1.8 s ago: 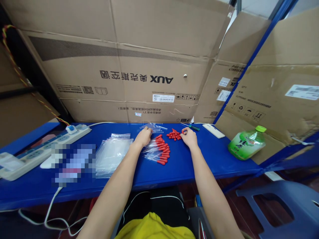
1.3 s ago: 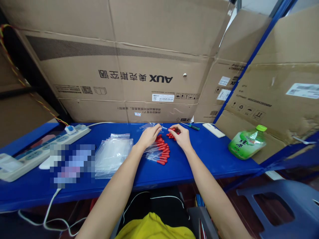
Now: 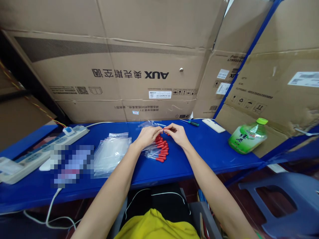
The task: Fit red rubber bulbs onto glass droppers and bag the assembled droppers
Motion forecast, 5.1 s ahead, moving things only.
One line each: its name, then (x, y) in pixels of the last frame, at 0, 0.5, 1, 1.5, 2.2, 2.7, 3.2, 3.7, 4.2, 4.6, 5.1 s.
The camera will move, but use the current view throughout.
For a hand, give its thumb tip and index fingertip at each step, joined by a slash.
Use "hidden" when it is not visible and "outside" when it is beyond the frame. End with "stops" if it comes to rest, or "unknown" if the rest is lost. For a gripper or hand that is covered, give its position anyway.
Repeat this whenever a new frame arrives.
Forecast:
red rubber bulb: (165, 129) (168, 127) (167, 128) (165, 130) (159, 134) (157, 134) (156, 135) (155, 136) (156, 135) hidden hidden
clear glass dropper tube: (160, 130) (162, 127) (161, 129) (160, 131) (151, 138) (150, 137) (150, 138) (149, 139) hidden hidden hidden
clear glass dropper tube: hidden hidden hidden hidden hidden hidden hidden hidden (149, 125) (159, 126) (160, 125)
left hand: (163, 131)/(162, 134) (161, 129)/(161, 131) (161, 129)/(163, 133) (163, 130)/(164, 133) (151, 125)/(152, 126) (153, 131)/(154, 131) (151, 134)/(153, 133) (148, 131)/(151, 131) (149, 125)/(152, 126) (160, 128)/(160, 130) (159, 126)/(160, 129)
right hand: (164, 130)/(165, 130) (166, 128)/(166, 126) (166, 129)/(166, 128) (164, 130)/(164, 129) (160, 134)/(159, 133) (159, 134)/(158, 134) (158, 136)/(158, 136) (157, 140)/(157, 139) (156, 141)/(157, 138) (165, 128)/(164, 127) (183, 126)/(180, 124)

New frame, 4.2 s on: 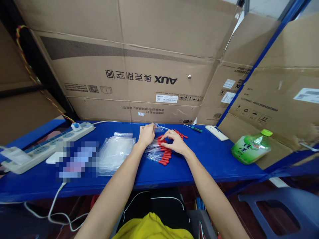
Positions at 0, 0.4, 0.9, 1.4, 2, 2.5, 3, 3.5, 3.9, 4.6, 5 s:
red rubber bulb: hidden hidden hidden (184, 136) (173, 130) (170, 132) (169, 133) (170, 131) (170, 131) (169, 133) (171, 130)
clear glass dropper tube: (154, 127) (164, 129) (165, 128) (165, 128) (166, 128) (165, 131) (164, 132) (165, 131) (165, 131) (164, 132) (165, 129)
left hand: (154, 127)/(157, 128) (165, 131)/(164, 133) (164, 129)/(164, 131) (162, 130)/(162, 133) (164, 129)/(164, 132) (166, 132)/(168, 134) (167, 133)/(169, 132) (166, 132)/(169, 133) (167, 131)/(168, 133) (166, 133)/(168, 134) (166, 131)/(168, 131)
right hand: (161, 144)/(161, 141) (170, 131)/(168, 130) (186, 131)/(184, 128) (185, 137)/(184, 136) (172, 131)/(171, 129) (169, 132)/(168, 131) (169, 133)/(168, 132) (169, 133)/(168, 131) (169, 132)/(169, 131) (168, 134)/(167, 132) (170, 132)/(169, 131)

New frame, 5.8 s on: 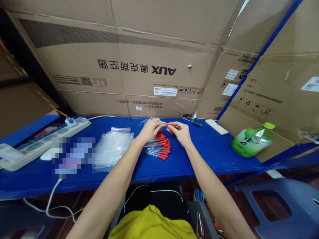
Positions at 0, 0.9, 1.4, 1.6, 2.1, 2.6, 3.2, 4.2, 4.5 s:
red rubber bulb: (168, 125) (170, 125) (169, 125) (170, 125) (170, 123) (162, 127) stops
left hand: (165, 125)/(167, 127) (165, 126)/(167, 128) (165, 126)/(168, 127) (165, 125)/(166, 125) (147, 110)/(156, 118) (144, 113)/(145, 122) stops
right hand: (168, 126)/(167, 125) (168, 127)/(168, 127) (167, 128)/(167, 126) (168, 127)/(168, 124) (167, 124)/(169, 124) (162, 130)/(161, 129) (162, 131)/(162, 134) (162, 131)/(161, 131) (164, 129)/(162, 133)

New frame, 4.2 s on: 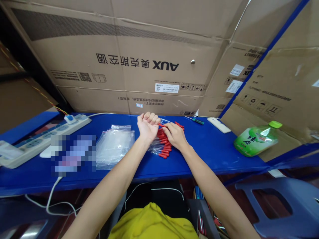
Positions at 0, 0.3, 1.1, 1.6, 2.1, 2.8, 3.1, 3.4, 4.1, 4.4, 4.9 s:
left hand: (145, 112)/(145, 121) (145, 110)/(145, 120) (146, 111)/(147, 120) (146, 112)/(147, 121) (139, 110)/(147, 121) (142, 110)/(148, 121) (143, 109)/(148, 120) (137, 111)/(140, 114) (156, 125)/(158, 128) (158, 122)/(158, 128) (162, 120)/(163, 115)
right hand: (163, 129)/(162, 129) (165, 127)/(163, 131) (164, 128)/(165, 132) (164, 128)/(163, 130) (164, 127)/(163, 130) (164, 129)/(162, 132) (163, 128)/(162, 130) (165, 126)/(164, 126) (171, 121)/(169, 118) (168, 122)/(168, 123) (168, 116)/(169, 116)

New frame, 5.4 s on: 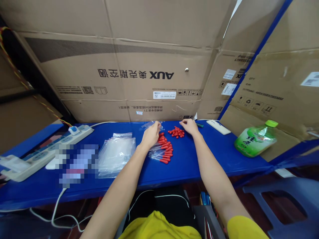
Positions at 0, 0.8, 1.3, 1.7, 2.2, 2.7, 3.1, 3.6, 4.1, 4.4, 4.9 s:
red rubber bulb: (176, 127) (176, 127) (171, 120) (162, 122) (164, 125) stops
right hand: (181, 123)/(180, 124) (176, 128)/(177, 128) (170, 122)/(168, 120) (161, 123)/(159, 122) (162, 125)/(161, 124) (162, 127)/(161, 126) stops

